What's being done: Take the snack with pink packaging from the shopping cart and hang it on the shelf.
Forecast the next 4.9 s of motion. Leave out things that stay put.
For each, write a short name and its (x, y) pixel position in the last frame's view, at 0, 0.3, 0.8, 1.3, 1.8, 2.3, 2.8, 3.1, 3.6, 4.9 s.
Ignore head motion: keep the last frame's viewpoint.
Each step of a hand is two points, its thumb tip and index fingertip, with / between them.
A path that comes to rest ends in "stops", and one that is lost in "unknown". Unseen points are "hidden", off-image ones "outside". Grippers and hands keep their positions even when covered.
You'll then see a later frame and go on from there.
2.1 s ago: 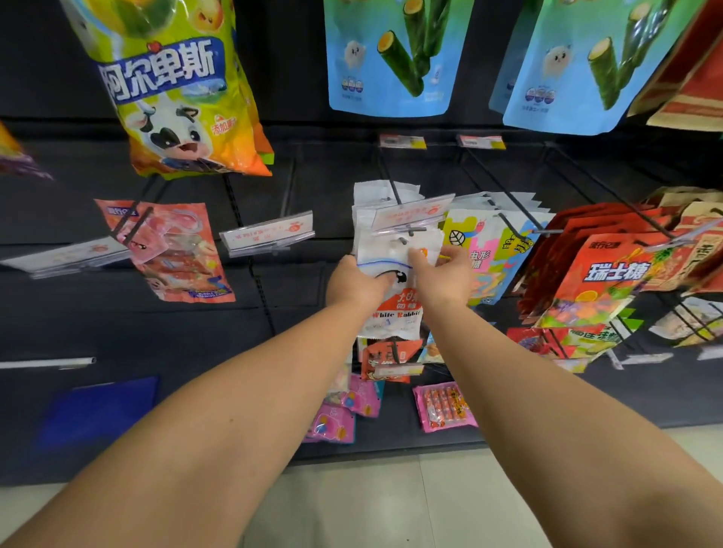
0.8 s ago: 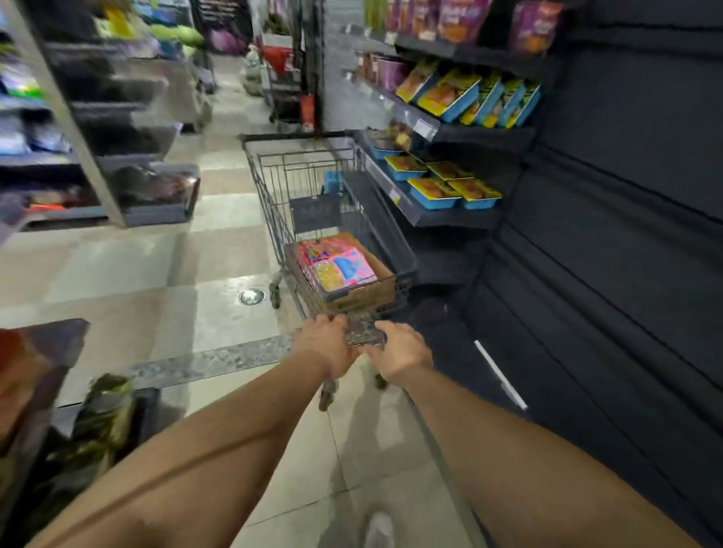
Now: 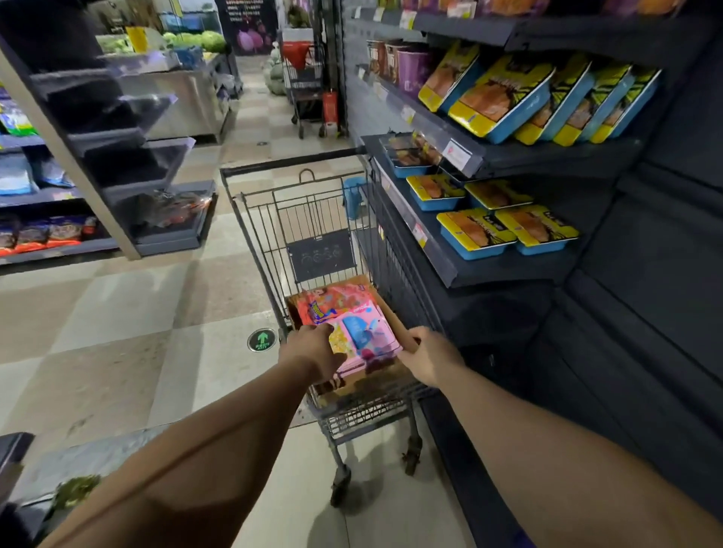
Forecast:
pink and blue candy bag: (361, 337) (361, 337) (361, 337) (355, 331) (357, 340) (352, 341) (347, 305) (367, 289) outside hidden
pink and blue candy bag: hidden hidden hidden hidden (365, 314) (365, 320) (356, 288) (390, 273) outside hidden
left hand: (345, 354)/(328, 327) (352, 331)/(341, 312) (337, 317)/(338, 306) (350, 331)/(348, 325) (356, 336)/(348, 337) (353, 341)/(348, 343) (363, 308)/(352, 311) (394, 284)/(394, 298) outside unknown
right hand: (394, 349)/(405, 337) (399, 326)/(409, 318) (360, 335)/(373, 341) (354, 347)/(370, 359) (365, 352)/(369, 367) (360, 354)/(364, 365) (365, 320)/(371, 332) (392, 303)/(405, 334) outside unknown

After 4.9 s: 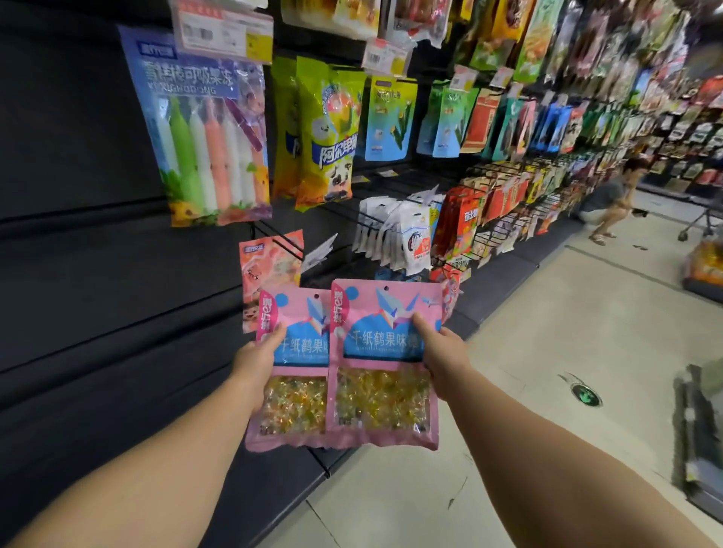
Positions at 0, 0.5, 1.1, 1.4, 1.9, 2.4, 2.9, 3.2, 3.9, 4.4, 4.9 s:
pink and blue candy bag: (384, 364) (460, 262) (467, 229) (468, 225) (458, 202) (463, 188) stops
pink and blue candy bag: (294, 367) (314, 347) (349, 323) (355, 323) (368, 300) (378, 286) (368, 272) (356, 257) stops
left hand: (291, 323)/(291, 339) (303, 303)/(302, 324) (340, 282)/(339, 299) (346, 282)/(346, 297) (366, 264)/(354, 284) (373, 251)/(366, 272) (366, 251)/(340, 281) (362, 282)/(328, 279) outside unknown
right hand: (410, 314)/(412, 331) (417, 257)/(419, 273) (406, 236)/(403, 253) (400, 236)/(398, 255) (404, 238)/(398, 254) (393, 246)/(394, 255) (390, 251)/(397, 253) (379, 270)/(383, 263) outside unknown

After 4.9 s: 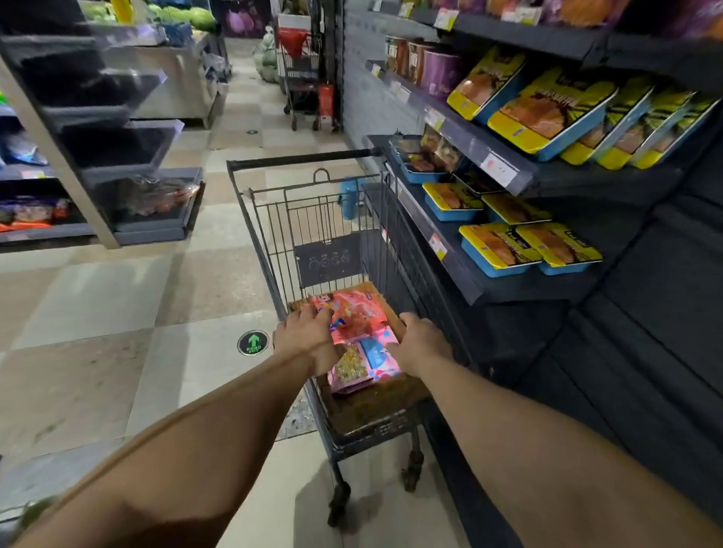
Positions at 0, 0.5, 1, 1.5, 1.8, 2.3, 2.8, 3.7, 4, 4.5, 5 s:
pink and blue candy bag: (364, 359) (364, 359) (372, 353) (372, 354) (372, 351) (404, 342) outside hidden hidden hidden hidden
pink and blue candy bag: hidden hidden hidden hidden hidden (410, 282) (612, 493) hidden hidden hidden hidden
left hand: (346, 344)/(327, 310) (349, 327)/(344, 307) (349, 354)/(356, 333) (350, 349)/(346, 344) (367, 324)/(360, 329) (416, 310)/(407, 322) (648, 544)/outside unknown
right hand: (389, 341)/(401, 313) (388, 335)/(403, 336) (366, 362)/(380, 382) (371, 356)/(375, 372) (382, 356)/(386, 358) (416, 336)/(421, 344) outside unknown

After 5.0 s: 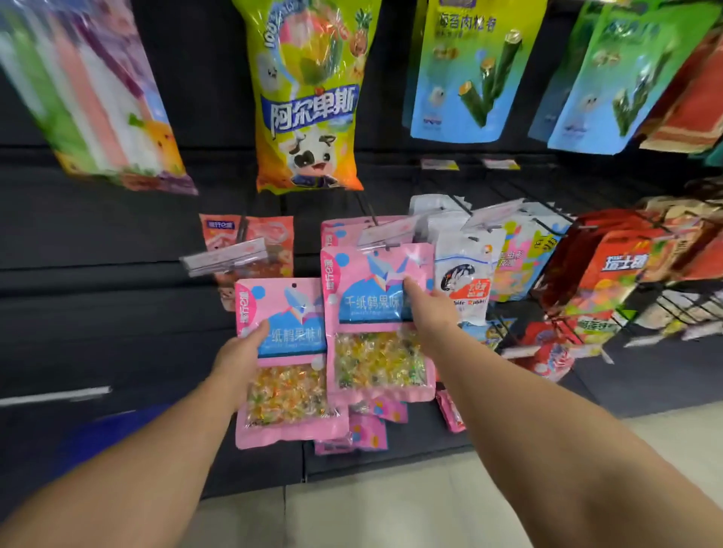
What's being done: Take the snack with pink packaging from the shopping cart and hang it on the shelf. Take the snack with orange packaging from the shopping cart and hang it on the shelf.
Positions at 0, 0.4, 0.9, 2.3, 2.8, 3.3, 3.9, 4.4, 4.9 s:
pink and blue candy bag: (380, 323) (382, 316) (385, 313) (383, 254) (340, 241) (340, 241) (340, 241) hidden hidden
pink and blue candy bag: (287, 362) (278, 364) (283, 369) (348, 336) (380, 325) (373, 297) (371, 288) stops
left hand: (272, 322)/(278, 334) (259, 325)/(264, 338) (259, 329)/(266, 340) (329, 302)/(329, 314) (359, 280)/(349, 300) (352, 282)/(320, 296) (160, 389)/(126, 369) outside unknown
right hand: (408, 278)/(411, 294) (409, 274)/(411, 288) (407, 269)/(409, 286) (396, 260)/(386, 289) (403, 255)/(410, 273) (404, 257)/(423, 267) (167, 378)/(181, 338) outside outside

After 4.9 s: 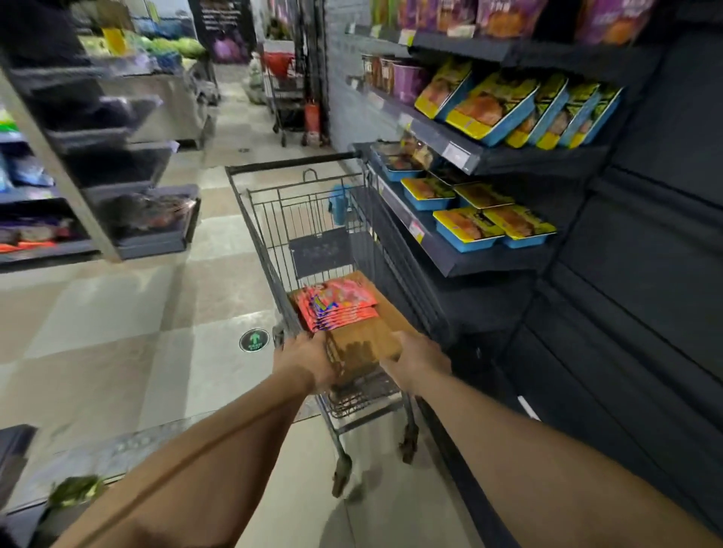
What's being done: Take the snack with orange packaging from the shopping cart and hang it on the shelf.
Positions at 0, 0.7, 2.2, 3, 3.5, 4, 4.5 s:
orange candy bag: (337, 301) (337, 301) (346, 310) (425, 311) outside hidden hidden
orange candy bag: hidden hidden (335, 286) (407, 276) outside hidden hidden
left hand: (344, 363)/(324, 338) (327, 275)/(323, 268) (339, 296)/(332, 299) (413, 294)/(416, 296) outside unknown
right hand: (380, 357)/(392, 339) (348, 282)/(364, 285) (343, 307)/(344, 320) (415, 311)/(427, 325) outside unknown

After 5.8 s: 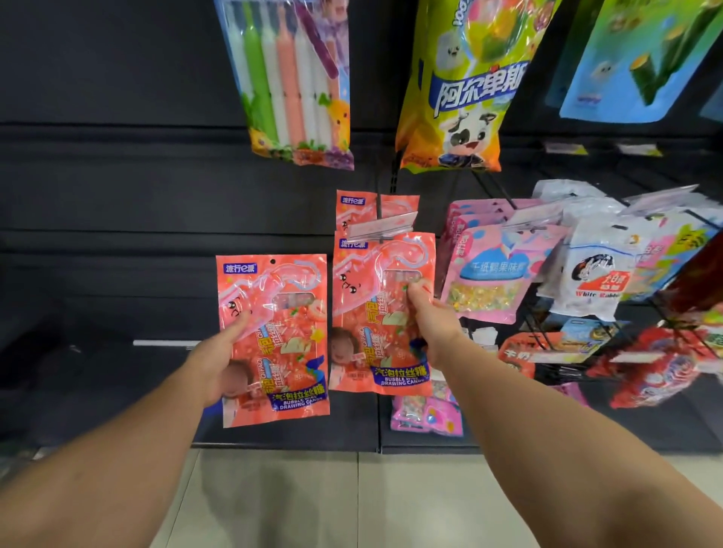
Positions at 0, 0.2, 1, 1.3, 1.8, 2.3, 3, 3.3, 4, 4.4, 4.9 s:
orange candy bag: (383, 314) (383, 313) (381, 304) (385, 309) (387, 307) (385, 301) (357, 220) stops
orange candy bag: (275, 339) (279, 340) (283, 340) (287, 343) (299, 343) (299, 347) (364, 315) (369, 304) (380, 302) stops
left hand: (259, 309)/(266, 332) (259, 310)/(266, 331) (263, 316)/(268, 331) (268, 316)/(273, 331) (280, 315)/(284, 331) (281, 317)/(287, 341) (345, 279)/(342, 304) (357, 266)/(345, 284) (368, 247)/(354, 270) (364, 241)/(353, 267) (368, 239)/(356, 267)
right hand: (408, 283)/(402, 304) (407, 281)/(401, 303) (406, 277)/(400, 292) (408, 277)/(404, 296) (408, 273)/(404, 297) (410, 260)/(410, 293) (386, 260)/(392, 274) (390, 248)/(394, 263) (397, 248)/(405, 262) (394, 240)/(403, 258) (399, 241)/(408, 258)

